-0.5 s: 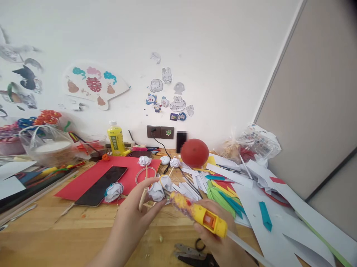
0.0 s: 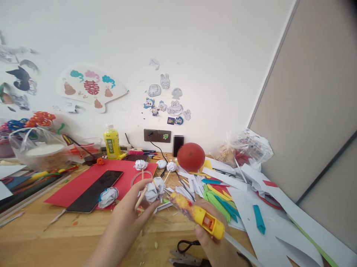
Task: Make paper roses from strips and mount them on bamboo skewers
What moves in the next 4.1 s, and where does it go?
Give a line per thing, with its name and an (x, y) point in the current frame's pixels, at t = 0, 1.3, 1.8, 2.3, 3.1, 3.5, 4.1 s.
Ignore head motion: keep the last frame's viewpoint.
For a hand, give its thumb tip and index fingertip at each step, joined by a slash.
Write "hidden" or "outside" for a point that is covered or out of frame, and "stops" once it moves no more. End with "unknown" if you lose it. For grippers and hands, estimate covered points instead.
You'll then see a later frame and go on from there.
yellow hot glue gun: (199, 215) (188, 219) (191, 215) (201, 200) (210, 216) (194, 234) (193, 239)
white and yellow paper rose: (155, 190) (161, 215) (161, 215) (164, 209) (149, 195) (151, 200) (152, 205)
bamboo skewer: (140, 199) hidden hidden (124, 226) (125, 201) (133, 212) (138, 216)
right hand: (196, 221)/(192, 217) (193, 219)/(189, 207) (190, 215)/(191, 202) (197, 203)/(197, 196) (208, 223)/(197, 208) (191, 261)/(186, 228) (187, 259)/(186, 235)

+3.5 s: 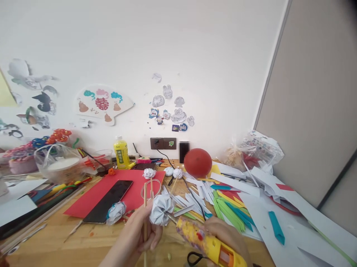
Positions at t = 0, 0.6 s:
right hand: outside/(198, 237) outside/(198, 245)

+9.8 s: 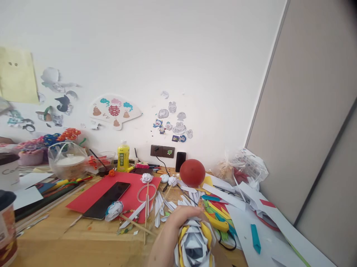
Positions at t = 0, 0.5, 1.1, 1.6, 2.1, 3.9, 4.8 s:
white and yellow paper rose: (195, 245) (182, 215) (172, 208) (166, 187) (169, 189) (184, 221) (182, 219)
bamboo skewer: hidden hidden hidden (179, 212) (179, 212) hidden (157, 184)
left hand: (194, 222)/(197, 213) (196, 227)/(183, 193) (191, 212)/(167, 183) (170, 197)/(167, 173) (175, 200)/(167, 175) (198, 212)/(189, 221) (175, 215)/(186, 214)

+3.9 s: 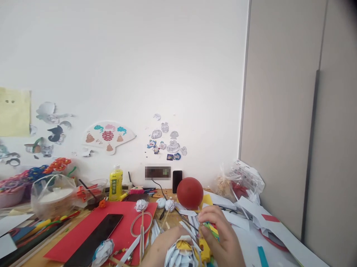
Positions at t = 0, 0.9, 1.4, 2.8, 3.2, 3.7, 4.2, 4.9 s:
white and yellow paper rose: (181, 254) (177, 252) (176, 248) (176, 250) (171, 245) (170, 251) (175, 256) (174, 255)
bamboo skewer: hidden (150, 213) (145, 214) (149, 211) (151, 206) (155, 206) stops
left hand: (196, 240)/(187, 254) (171, 247)/(182, 245) (176, 242)/(182, 238) (174, 240)/(181, 240) (174, 234)/(179, 234) (178, 231)/(176, 247) (180, 240)/(187, 240) (177, 249)/(184, 247)
right hand: (202, 224)/(199, 224) (185, 231)/(188, 241) (187, 225)/(181, 231) (188, 220)/(192, 223) (179, 234)/(187, 234) (180, 236)/(186, 233) (178, 243)/(186, 232) (178, 232)/(183, 235)

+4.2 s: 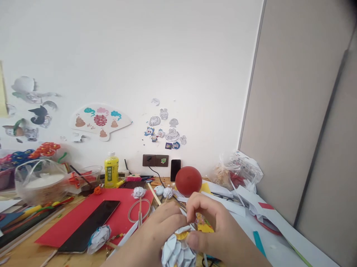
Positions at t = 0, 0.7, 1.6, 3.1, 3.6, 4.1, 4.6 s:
white and yellow paper rose: (179, 250) (178, 249) (179, 244) (176, 240) (174, 236) (176, 245) (174, 241)
bamboo skewer: (156, 197) (153, 197) (143, 194) (154, 199) (149, 197) (154, 196) (155, 199)
left hand: (183, 232)/(191, 231) (180, 240)/(188, 239) (173, 229)/(182, 237) (179, 243)/(179, 238) (178, 233)/(178, 233) (176, 244)/(183, 240) (177, 243)/(178, 235)
right hand: (186, 239)/(191, 224) (185, 226)/(189, 228) (194, 222)/(191, 240) (188, 230)/(189, 236) (188, 222)/(189, 232) (187, 224)/(189, 216) (189, 232)/(188, 221)

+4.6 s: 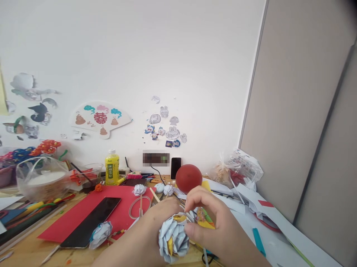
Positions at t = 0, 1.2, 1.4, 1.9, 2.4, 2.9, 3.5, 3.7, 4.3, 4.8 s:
white and yellow paper rose: (174, 237) (171, 233) (170, 234) (172, 231) (174, 232) (172, 224) (173, 226) (172, 223) (177, 238) (170, 214)
bamboo skewer: (155, 196) hidden hidden (150, 201) (151, 201) (147, 200) (147, 198) (146, 198) (147, 201) (153, 202)
right hand: (189, 228)/(189, 218) (193, 224)/(191, 236) (193, 223)/(193, 233) (193, 221)/(193, 236) (195, 218)/(193, 235) (186, 228)/(187, 232) (184, 232)/(186, 236) (185, 226)/(185, 234) (183, 230)/(185, 228) (190, 213)/(186, 201)

